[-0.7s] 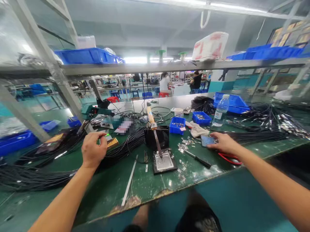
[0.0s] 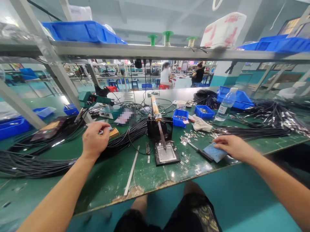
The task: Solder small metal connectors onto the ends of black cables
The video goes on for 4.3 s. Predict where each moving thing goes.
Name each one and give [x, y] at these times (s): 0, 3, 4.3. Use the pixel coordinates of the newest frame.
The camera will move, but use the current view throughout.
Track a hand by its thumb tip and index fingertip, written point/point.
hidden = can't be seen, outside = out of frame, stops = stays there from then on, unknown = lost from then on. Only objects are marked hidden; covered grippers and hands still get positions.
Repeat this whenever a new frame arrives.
clear plastic water bottle: [226, 105] [244, 165] [235, 157]
left hand: [106, 128]/[110, 127] [105, 124]/[103, 124] [104, 125]/[102, 125]
right hand: [211, 145]/[211, 143] [247, 175]/[241, 153] [251, 167]/[237, 146]

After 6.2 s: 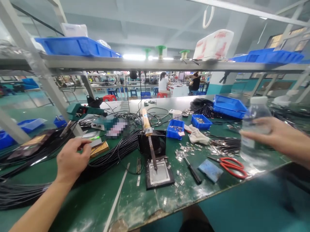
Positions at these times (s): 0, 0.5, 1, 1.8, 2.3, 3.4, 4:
blue sponge: [210, 170] [210, 170] [210, 170] [196, 195] [165, 204] [163, 202] [162, 196]
clear plastic water bottle: [255, 132] [226, 117] [231, 126] stops
left hand: [93, 139]/[90, 142] [94, 141]/[91, 143] [89, 140]/[89, 141] [136, 200]/[138, 195] [157, 196]/[157, 191] [156, 189]/[156, 185] [155, 184]/[155, 184]
right hand: [240, 123]/[249, 118] [220, 120]/[223, 117] [215, 159]/[217, 156] [200, 192]/[196, 183] [167, 200]/[169, 196] [167, 192]/[168, 189] [164, 187]/[167, 189]

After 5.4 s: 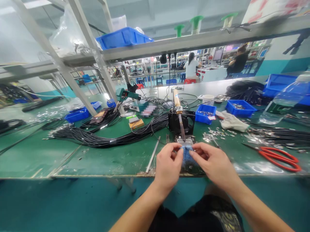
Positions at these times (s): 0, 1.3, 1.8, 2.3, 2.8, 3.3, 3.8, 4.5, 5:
blue sponge: [187, 155] [185, 154] [186, 148] [187, 151] [186, 155] [186, 150] [207, 153] [197, 142] [197, 142]
left hand: [183, 149]/[183, 148] [180, 147]/[181, 146] [181, 147]/[182, 145] [182, 147]/[183, 146] [181, 148]/[181, 147] [182, 147]/[183, 146] [165, 160]/[166, 162] [138, 115]/[137, 112] [144, 117]/[143, 112]
right hand: [190, 151]/[189, 151] [187, 147]/[188, 149] [189, 147]/[188, 149] [188, 148]/[188, 149] [187, 148]/[189, 150] [189, 148]/[189, 149] [209, 146]/[209, 147] [262, 145]/[259, 155] [257, 147]/[258, 155]

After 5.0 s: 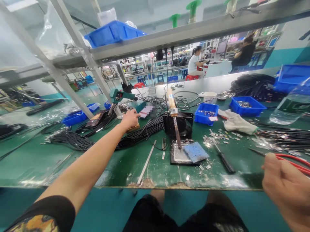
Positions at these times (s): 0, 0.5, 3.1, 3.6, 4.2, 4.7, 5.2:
right hand: [267, 156]/[269, 165] [265, 156]/[272, 173] unknown

